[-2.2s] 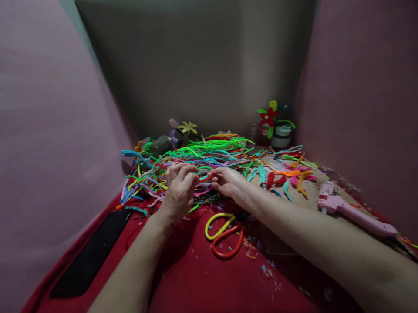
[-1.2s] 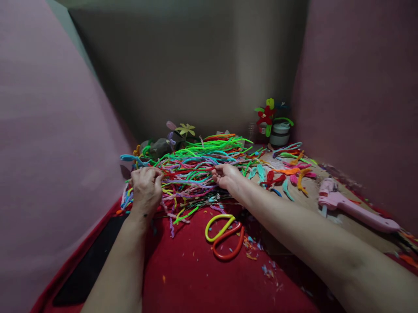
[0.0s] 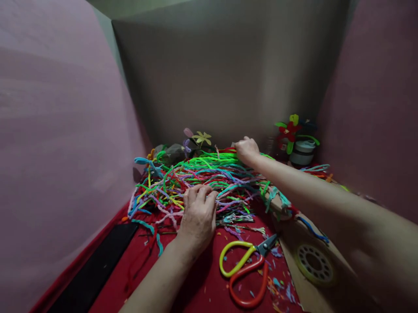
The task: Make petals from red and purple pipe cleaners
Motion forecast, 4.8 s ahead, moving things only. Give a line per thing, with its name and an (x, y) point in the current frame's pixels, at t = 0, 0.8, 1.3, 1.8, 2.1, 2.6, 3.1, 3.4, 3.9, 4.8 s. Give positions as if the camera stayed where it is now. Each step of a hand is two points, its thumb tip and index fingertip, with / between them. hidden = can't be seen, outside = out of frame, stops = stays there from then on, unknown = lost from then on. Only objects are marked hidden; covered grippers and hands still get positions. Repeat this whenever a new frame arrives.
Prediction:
scissors with red and yellow handles: (250, 263) (250, 263) (250, 263) (250, 263) (250, 263) (250, 263) (250, 263) (250, 263) (255, 256) (254, 226)
red pipe cleaner: (227, 150) (235, 166) (251, 199) (264, 180) (252, 187) (291, 211) (292, 242) (301, 240) (314, 225) (318, 223)
left hand: (216, 203)/(221, 196) (223, 201)/(225, 198) (256, 190)/(254, 195) (224, 176)/(219, 179) (248, 188)/(242, 185) (284, 222)/(287, 216) (273, 211)/(265, 217) (281, 216)/(274, 229) (254, 256)/(251, 251) (256, 228)/(256, 210)
right hand: (238, 152)/(235, 154) (254, 179)/(253, 186) (273, 250)/(273, 255) (331, 198)/(332, 193) (280, 198)/(276, 194) (292, 195)/(296, 187) (288, 226)/(281, 220) (285, 228)/(288, 232) (298, 212)/(308, 218) (306, 199)/(307, 200)

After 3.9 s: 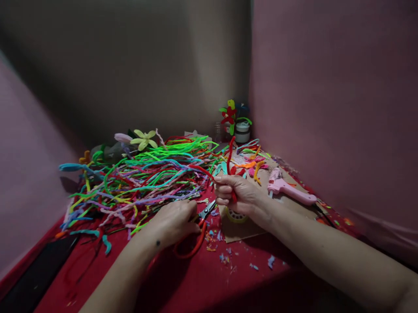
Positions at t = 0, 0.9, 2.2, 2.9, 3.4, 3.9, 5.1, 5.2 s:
scissors with red and yellow handles: (197, 224) (192, 201) (205, 197) (203, 197) stops
left hand: (195, 224)/(193, 222) (193, 202)/(196, 188) (199, 202)/(206, 184) (191, 203)/(203, 182) (188, 207)/(201, 183) stops
right hand: (215, 180)/(225, 183) (224, 169)/(225, 170) (222, 176)/(223, 172) stops

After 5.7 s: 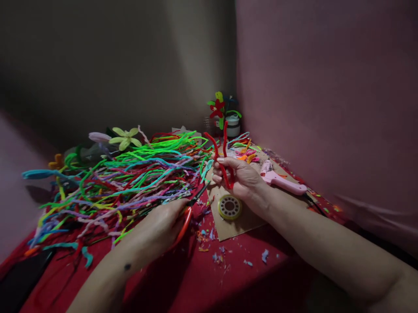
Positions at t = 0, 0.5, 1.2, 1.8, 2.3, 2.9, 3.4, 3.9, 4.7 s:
scissors with red and yellow handles: (187, 213) (187, 231) (187, 231) (196, 217) (184, 195) (190, 196) (190, 197) (192, 200) (195, 204)
red pipe cleaner: (225, 177) (214, 195) (203, 199) (221, 181) (223, 177) (219, 184) stops
left hand: (188, 213)/(197, 206) (196, 199)/(198, 190) (193, 196)/(185, 204) (185, 218)/(189, 219) (179, 201)/(184, 187) (182, 202)/(186, 183) (183, 204)/(186, 184) (182, 206)/(192, 187) (192, 212)/(201, 194)
right hand: (218, 163)/(219, 162) (204, 186)/(205, 190) (193, 206)/(196, 205) (214, 168)/(215, 170) (217, 164)/(217, 163) (212, 168)/(212, 165) (209, 173)/(209, 168) stops

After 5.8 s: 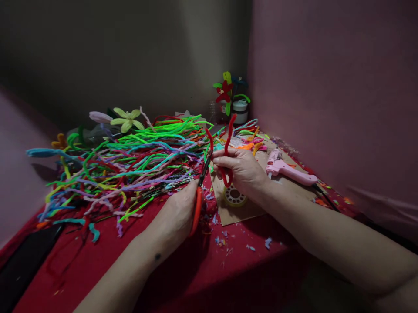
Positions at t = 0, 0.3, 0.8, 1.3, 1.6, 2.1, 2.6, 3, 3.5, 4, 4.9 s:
scissors with red and yellow handles: (199, 191) (202, 190) (200, 192) (198, 190) (189, 184) (202, 208) (192, 217) stops
red pipe cleaner: (225, 173) (226, 174) (226, 176) (226, 176) (227, 173) (226, 174) (210, 183) (204, 181) (197, 179) (184, 177) (179, 172)
left hand: (202, 200)/(206, 190) (202, 201)/(205, 190) (210, 195)/(211, 191) (197, 199)/(202, 185) (184, 192)/(189, 178) (203, 204)/(205, 197) (199, 181)/(199, 182) (192, 171)/(195, 177) (193, 173)/(192, 177) (173, 165)/(172, 165) (151, 157)/(150, 158)
right hand: (213, 161)/(212, 157) (214, 162)/(213, 158) (215, 164)/(213, 161) (214, 165)/(213, 161) (213, 159)/(215, 159) (210, 162)/(216, 165) (198, 185)/(210, 189) (195, 191)/(197, 189) (195, 196)/(195, 192) (194, 183)/(200, 197) (197, 186)/(201, 200)

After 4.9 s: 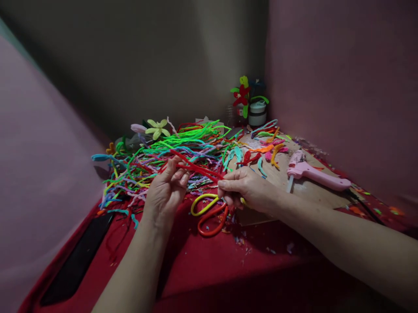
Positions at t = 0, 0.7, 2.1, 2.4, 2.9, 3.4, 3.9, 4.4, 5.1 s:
scissors with red and yellow handles: (212, 212) (212, 212) (212, 212) (212, 212) (212, 212) (220, 203) (202, 180) (213, 187) (213, 185)
red pipe cleaner: (201, 172) (201, 174) (225, 177) (226, 179) (230, 181) (243, 176) (249, 173) stops
left hand: (178, 160)/(177, 161) (193, 169)/(189, 171) (215, 176)/(210, 181) (215, 178)/(214, 187) (218, 184)/(213, 189) (215, 204)/(217, 201) (202, 188)/(203, 174) (209, 191)/(211, 175) (205, 192)/(208, 176)
right hand: (217, 185)/(221, 199) (215, 189)/(219, 202) (217, 183)/(218, 185) (219, 185)/(225, 190) (219, 183)/(227, 186) (225, 172)/(225, 176) (233, 159)/(231, 163) (235, 158)/(240, 164) (233, 160)/(238, 168)

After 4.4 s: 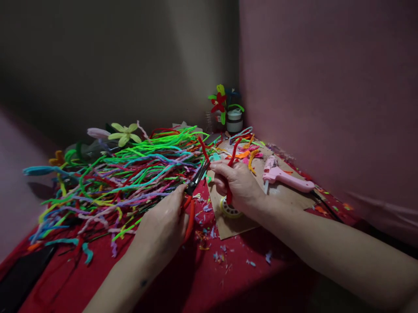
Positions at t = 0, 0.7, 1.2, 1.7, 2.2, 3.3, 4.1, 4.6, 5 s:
scissors with red and yellow handles: (189, 200) (190, 198) (189, 199) (192, 201) (194, 202) (200, 217) (185, 234) stops
red pipe cleaner: (227, 184) (226, 185) (226, 185) (226, 179) (225, 177) (227, 181) (199, 193) (176, 196) (171, 199)
left hand: (185, 206)/(188, 187) (180, 207)/(185, 188) (178, 207)/(185, 190) (182, 209)/(188, 192) (187, 211)/(193, 195) (191, 219)/(197, 214) (199, 197)/(201, 192) (170, 183)/(169, 186) (158, 180)/(158, 183)
right hand: (212, 167)/(218, 174) (210, 170)/(216, 178) (210, 170)/(215, 178) (210, 170)/(215, 180) (212, 171)/(216, 181) (209, 164)/(208, 169) (180, 220)/(193, 221) (191, 203)/(197, 215) (188, 213)/(201, 226)

